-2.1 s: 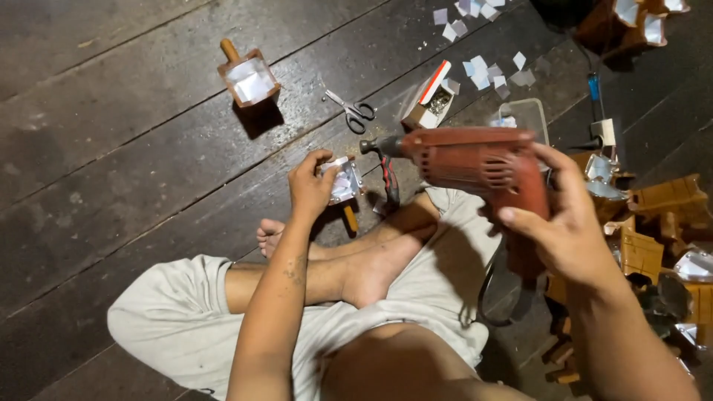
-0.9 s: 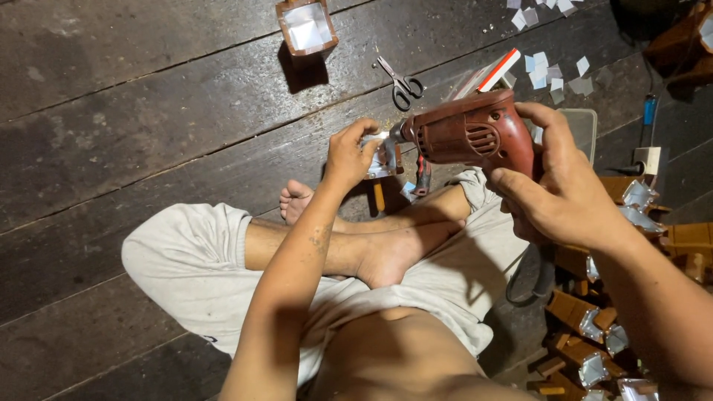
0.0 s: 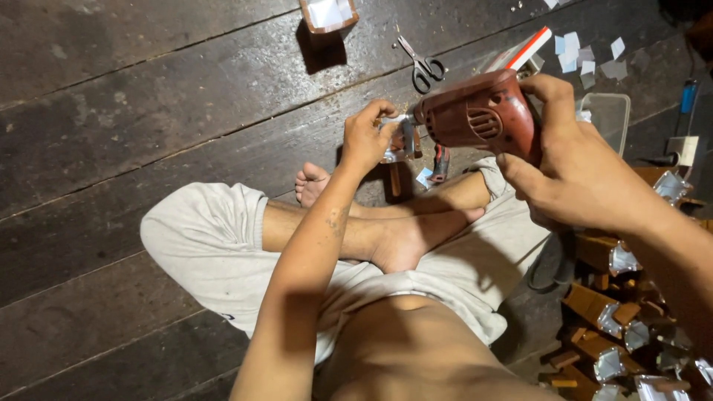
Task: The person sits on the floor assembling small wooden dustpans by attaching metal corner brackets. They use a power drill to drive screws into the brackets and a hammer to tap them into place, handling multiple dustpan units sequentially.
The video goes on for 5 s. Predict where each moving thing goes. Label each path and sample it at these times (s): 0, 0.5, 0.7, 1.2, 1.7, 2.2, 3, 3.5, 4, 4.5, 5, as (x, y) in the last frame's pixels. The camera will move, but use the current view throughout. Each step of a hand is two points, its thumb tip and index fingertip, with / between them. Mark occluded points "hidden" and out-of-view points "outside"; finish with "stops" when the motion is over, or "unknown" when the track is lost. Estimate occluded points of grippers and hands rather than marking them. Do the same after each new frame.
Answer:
red power drill: (486, 118) (498, 117) (494, 117) (476, 121) (477, 120) (473, 120) (467, 113) (468, 112) (712, 240) (538, 284) (528, 295)
right hand: (507, 160)/(520, 93) (530, 163)/(561, 85) (523, 162)/(552, 85) (504, 163)/(527, 95) (503, 162)/(527, 95) (503, 161)/(528, 92) (498, 153)/(522, 86) (492, 154)/(513, 88) (695, 267)/(708, 228) (535, 308)/(521, 291) (568, 132)/(577, 122)

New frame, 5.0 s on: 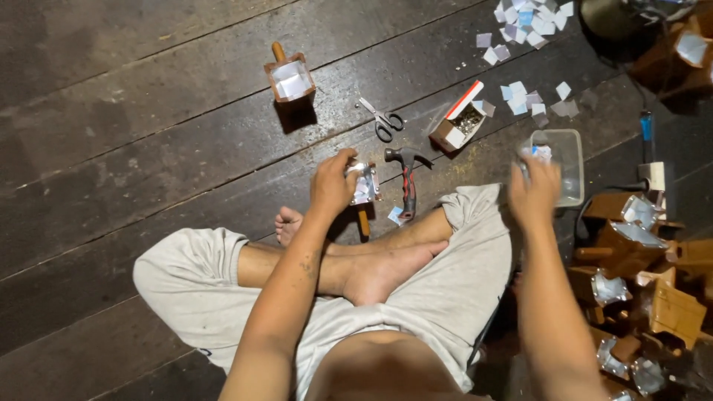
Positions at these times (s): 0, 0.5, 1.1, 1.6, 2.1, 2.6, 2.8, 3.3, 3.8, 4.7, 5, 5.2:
red power drill: (511, 328) (497, 341) stops
red and black claw hammer: (408, 178) (408, 178) (408, 178) (408, 178) (408, 178) (408, 178) (397, 173) (367, 179) (380, 172) (366, 171) (417, 170) (426, 181)
small nail: hidden hidden (393, 154) (365, 162) (364, 161) hidden hidden hidden hidden hidden hidden hidden
right hand: (514, 164)/(519, 155) (460, 127)/(466, 120) (400, 156)/(398, 150) (367, 163)/(366, 165) (365, 162)/(365, 162) (402, 168)/(419, 169) (402, 186)/(404, 186) (392, 205)/(393, 186) (394, 206)/(403, 186) (393, 203)/(388, 171) (422, 183)/(426, 161) (456, 158)/(457, 158)

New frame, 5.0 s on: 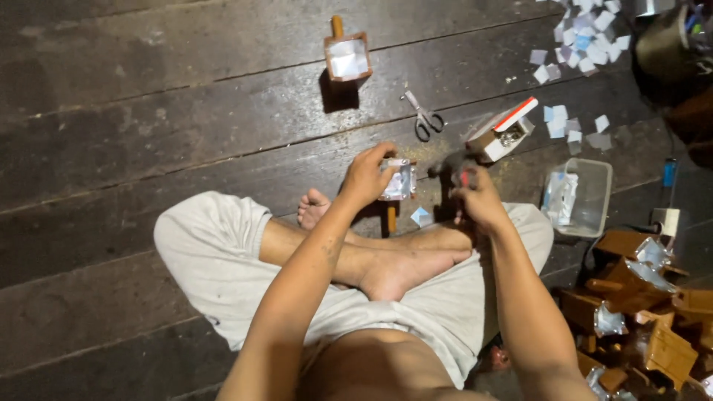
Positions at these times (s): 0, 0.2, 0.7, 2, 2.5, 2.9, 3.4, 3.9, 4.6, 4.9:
red and black claw hammer: (461, 178) (465, 190) (433, 193) stops
small nail: hidden hidden hidden hidden hidden hidden hidden (491, 165) (468, 171) (463, 174)
left hand: (394, 169)/(395, 151) (387, 167)/(389, 156) (386, 164)/(384, 158) stops
right hand: (455, 190)/(462, 168) (489, 171)/(489, 171) (513, 134)/(517, 136) (506, 142)/(507, 140) (503, 134)/(505, 136) (509, 132)/(511, 126) (518, 131)/(519, 123) (492, 169)/(495, 163) (475, 170)/(478, 161) (468, 171)/(471, 161)

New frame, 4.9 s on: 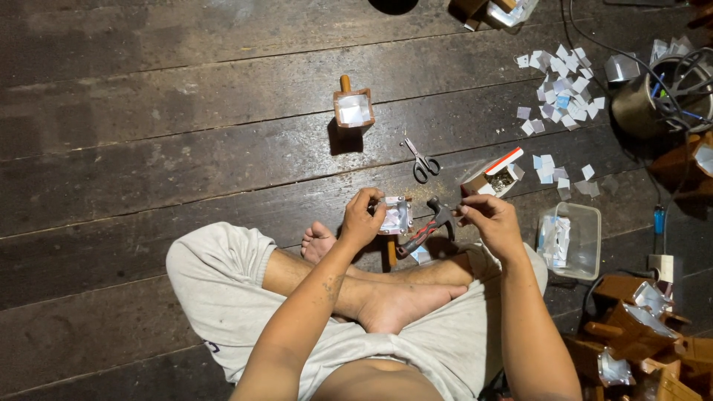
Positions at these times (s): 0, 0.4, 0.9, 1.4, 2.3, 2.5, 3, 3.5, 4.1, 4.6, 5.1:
red and black claw hammer: (429, 227) (429, 227) (429, 227) (429, 227) (429, 227) (429, 227) (425, 224) (443, 206) (419, 209) (419, 206) (407, 213)
small nail: (456, 212) (458, 209) (458, 209) (419, 200) (385, 198) (384, 198) hidden hidden hidden hidden hidden
right hand: (460, 209)/(463, 200) (464, 207)/(466, 198) (462, 209)/(465, 198) (424, 202)/(421, 198) (384, 202)/(384, 198) (380, 205)/(383, 200) (422, 228)/(434, 234) (433, 222)/(436, 217) (413, 235)/(422, 217) (414, 234)/(422, 217) (405, 237)/(412, 216)

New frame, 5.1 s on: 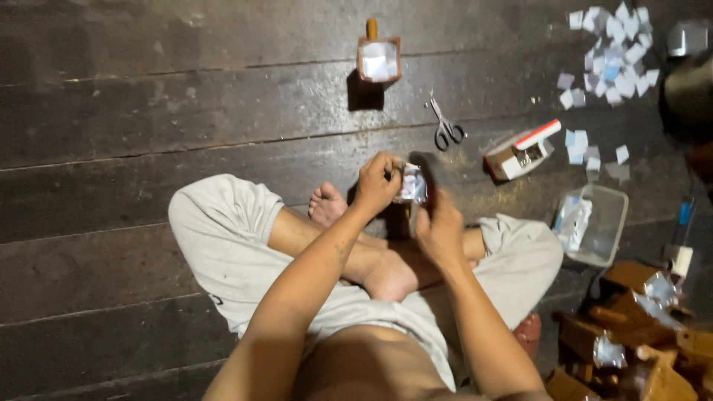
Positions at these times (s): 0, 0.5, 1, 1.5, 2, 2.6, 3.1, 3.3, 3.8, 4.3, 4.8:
red power drill: (528, 334) (528, 334) (528, 334) (528, 334) (528, 334) (528, 334) (528, 334) (528, 334) (528, 334) (528, 334) (526, 354)
red and black claw hammer: (430, 184) (467, 189) (435, 203) stops
left hand: (397, 171)/(388, 173) (403, 166)/(414, 152) (418, 177)/(439, 149) (394, 165)/(399, 160) (392, 184)/(393, 183) (408, 176)/(408, 174) (405, 165)/(407, 154) (400, 176)/(404, 156) (404, 171)/(411, 157) (408, 172)/(408, 169) (409, 174)/(405, 174)
right hand: (421, 207)/(431, 187) (453, 196)/(470, 183) (587, 208)/(589, 201) (579, 218)/(589, 213) (587, 223)/(588, 224) (504, 186)/(512, 177) (415, 175)/(414, 167) (411, 175)/(415, 170) (411, 174)/(415, 159) (544, 341)/(551, 344) (508, 363)/(502, 367)

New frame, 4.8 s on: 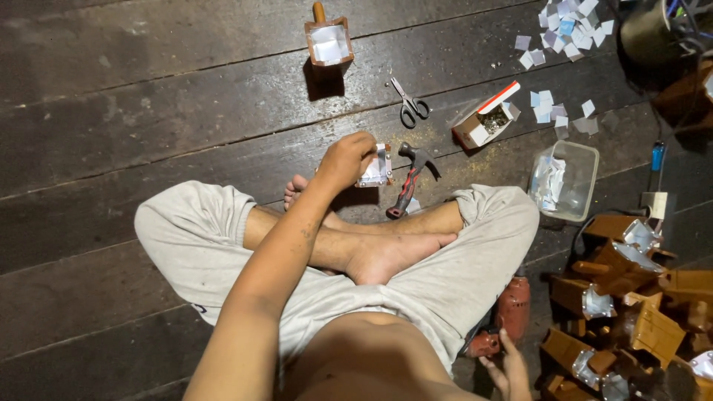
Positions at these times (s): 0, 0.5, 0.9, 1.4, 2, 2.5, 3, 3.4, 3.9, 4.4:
red power drill: (510, 314) (567, 321) (659, 287) (501, 157) (438, 141) (437, 139) (434, 138) (432, 136) stops
right hand: (503, 328)/(499, 333) (565, 342)/(568, 324) (643, 326)/outside (523, 208)/(566, 147) (465, 180)/(488, 121) (464, 177)/(484, 120) (458, 175)/(483, 121) (459, 174)/(482, 117) (454, 176)/(476, 118) (455, 172)/(476, 116)

